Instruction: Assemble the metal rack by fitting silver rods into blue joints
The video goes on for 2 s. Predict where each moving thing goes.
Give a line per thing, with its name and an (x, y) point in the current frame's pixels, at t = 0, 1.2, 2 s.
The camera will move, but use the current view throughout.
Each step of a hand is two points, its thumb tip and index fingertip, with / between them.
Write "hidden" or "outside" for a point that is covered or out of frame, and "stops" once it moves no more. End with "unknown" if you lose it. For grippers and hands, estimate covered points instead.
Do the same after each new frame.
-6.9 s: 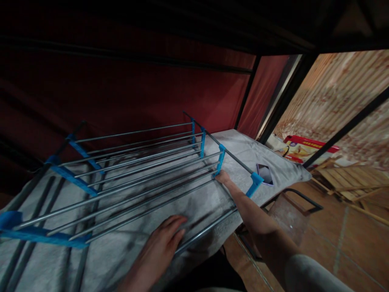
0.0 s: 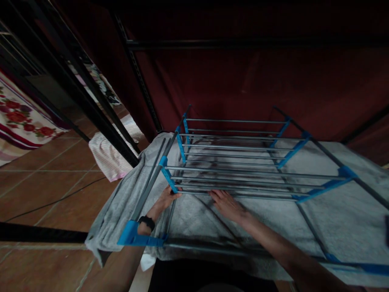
metal rack with silver rods and blue joints: (232, 174) hidden (227, 166)

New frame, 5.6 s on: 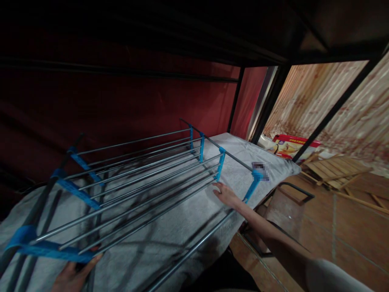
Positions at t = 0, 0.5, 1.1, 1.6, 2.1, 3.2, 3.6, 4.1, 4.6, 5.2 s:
metal rack with silver rods and blue joints: (159, 185) (165, 187) (158, 195) (161, 195) (160, 196) (161, 196) (160, 197) (166, 189) stops
right hand: (214, 191)/(211, 187) (190, 256)/(186, 250) (190, 262)/(182, 259) (183, 270)/(175, 270) (182, 272)/(174, 270) (182, 271)/(173, 272) (181, 272)/(173, 273) (186, 276)/(175, 274) (250, 211)/(248, 205) (243, 203)/(243, 208)

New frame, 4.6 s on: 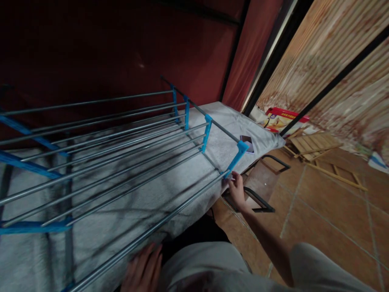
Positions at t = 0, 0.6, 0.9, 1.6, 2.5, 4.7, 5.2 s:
metal rack with silver rods and blue joints: (143, 158) (142, 159) (142, 160) (142, 161) (137, 164) (142, 161) (142, 162)
left hand: (152, 267)/(163, 251) (170, 218)/(175, 214) stops
right hand: (230, 182)/(230, 176) (224, 174)/(224, 178) (223, 174)/(223, 177) (224, 175)/(224, 178) (225, 179)/(225, 178) (223, 179)/(223, 179) (224, 180)/(222, 179)

